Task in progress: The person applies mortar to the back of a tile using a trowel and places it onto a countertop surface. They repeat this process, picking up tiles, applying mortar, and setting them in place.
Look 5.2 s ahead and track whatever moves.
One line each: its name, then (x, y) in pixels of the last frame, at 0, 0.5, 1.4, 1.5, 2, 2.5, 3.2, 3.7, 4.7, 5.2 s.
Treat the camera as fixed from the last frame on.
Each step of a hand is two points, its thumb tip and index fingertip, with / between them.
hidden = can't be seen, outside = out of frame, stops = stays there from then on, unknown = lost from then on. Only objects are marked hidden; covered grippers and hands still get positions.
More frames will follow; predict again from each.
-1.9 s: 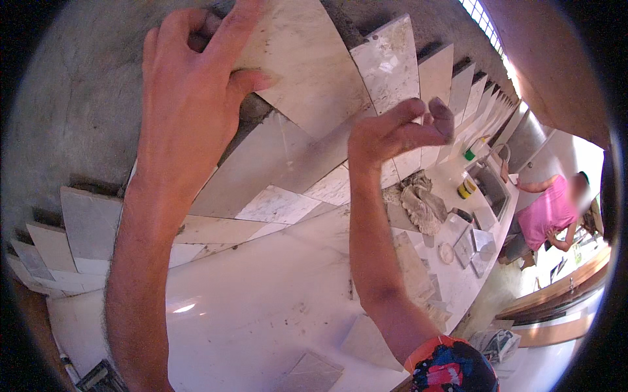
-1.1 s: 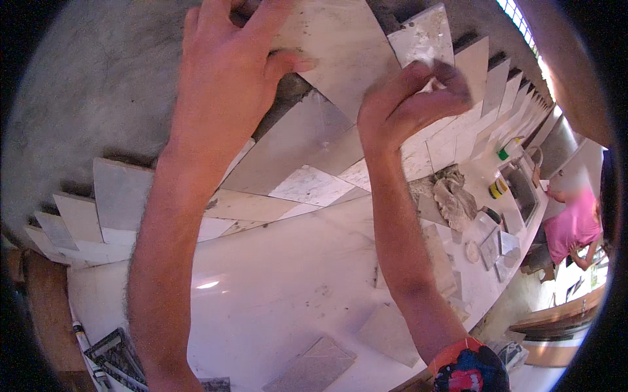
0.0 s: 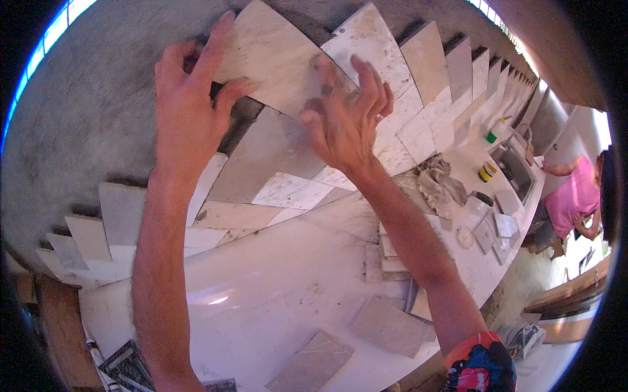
beige rectangular tile: (277, 61) (286, 69) (286, 69) (286, 69) (286, 69) (286, 69) (286, 69) (285, 71) (280, 79) (285, 73)
left hand: (241, 84)/(233, 23) (169, 124)/(122, 70) outside outside outside outside (320, 48)/(221, 16) (248, 27)/(217, 15) (233, 33)/(207, 21) (445, 239)/(437, 222)
right hand: (300, 114)/(322, 67) (334, 166)/(349, 135) (495, 313)/(494, 315) (473, 343)/(473, 345) outside outside (509, 302)/(506, 296) (330, 176)/(347, 158) (332, 246)/(332, 230) (506, 296)/(512, 291)

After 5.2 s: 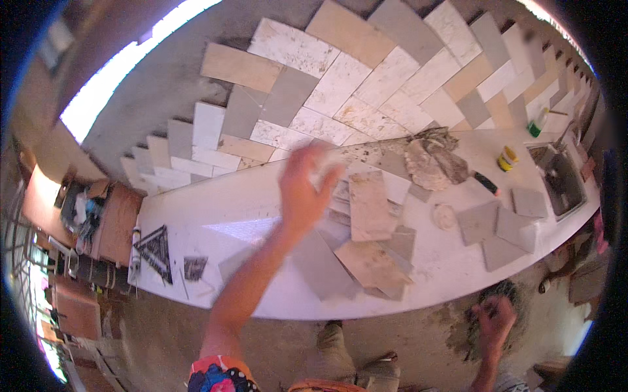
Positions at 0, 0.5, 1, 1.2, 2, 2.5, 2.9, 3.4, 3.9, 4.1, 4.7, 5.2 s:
pointed trowel with black handle: (468, 171) (468, 171) (468, 171) (468, 171) (432, 94) (236, 44) (217, 61) (226, 48) (223, 48) (222, 49) (383, 206) (460, 339)
left hand: (338, 170)/(325, 151) (354, 348)/(347, 343) (327, 345)/(319, 340) (317, 355)/(309, 351) (183, 301)/(187, 301) (206, 231)/(210, 224) (212, 242)/(217, 236) (208, 233)/(214, 228) (211, 235)/(216, 229) (210, 239)/(215, 233) (215, 244)/(222, 240) (278, 245)/(281, 241)
right hand: (477, 311)/(485, 308) outside (483, 309)/(486, 308) (484, 207)/(492, 196) (470, 134)/(477, 137) (273, 41)/(288, 36) (245, 65)/(258, 64) (243, 26)/(273, 17) (243, 35)/(273, 33) (244, 40)/(267, 40) (385, 264)/(399, 259) (438, 361)/(437, 359)

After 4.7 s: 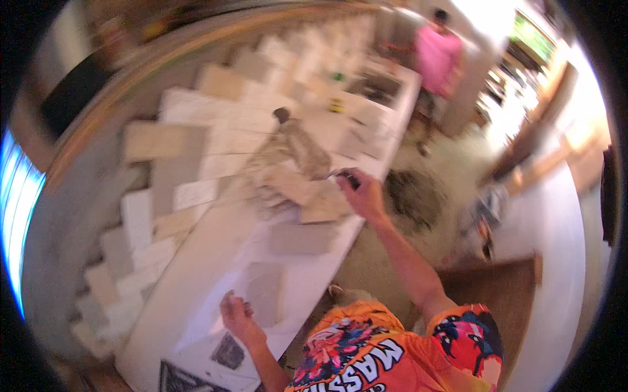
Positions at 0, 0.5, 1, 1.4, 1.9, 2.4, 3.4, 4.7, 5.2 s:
pointed trowel with black handle: (314, 159) (407, 204) (411, 193) (415, 169) (245, 195) (174, 208) (175, 191) (121, 218) (165, 255)
left hand: (235, 297)/(234, 293) (276, 245)/(271, 246) (291, 269)/(284, 276) (313, 359)/(311, 366) (241, 358)/(240, 356) (193, 374)/(193, 369) (181, 376)/(181, 371) (181, 387)/(182, 381) (186, 384)/(187, 379)
right hand: (341, 180)/(343, 174) (415, 217)/(414, 220) (418, 198)/(415, 204) (421, 179)/(417, 180) (285, 210)/(277, 204) (177, 220)/(186, 220) (178, 205)/(188, 209) (121, 229)/(128, 228) (184, 293)/(187, 284)

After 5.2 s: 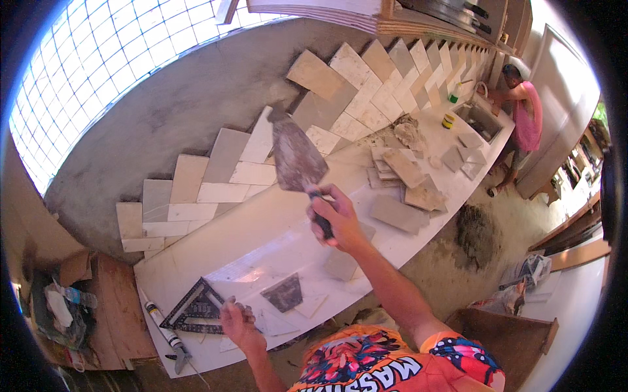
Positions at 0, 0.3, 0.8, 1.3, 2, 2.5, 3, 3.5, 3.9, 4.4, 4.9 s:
pointed trowel with black handle: (299, 165) (389, 191) (493, 219) (500, 225) (450, 142) (326, 123) (319, 116) (303, 137) (440, 168) (500, 236) (502, 201)
left hand: (232, 303)/(234, 300) (287, 239)/(285, 234) (395, 217)/(387, 217) (436, 214)/(422, 216) (408, 228)/(407, 236) (282, 301)/(292, 308) (278, 287)/(284, 292) (269, 287)/(271, 285) (341, 228)/(342, 236) (473, 219)/(470, 221) (500, 213)/(499, 217)
right hand: (314, 200)/(314, 196) (398, 230)/(394, 221) (477, 233)/(483, 233) (490, 231)/(494, 231) (460, 169)/(456, 169) (335, 139)/(338, 146) (319, 131)/(320, 139) (321, 163)/(319, 169) (448, 205)/(443, 201) (492, 239)/(494, 243) (498, 216)/(498, 215)

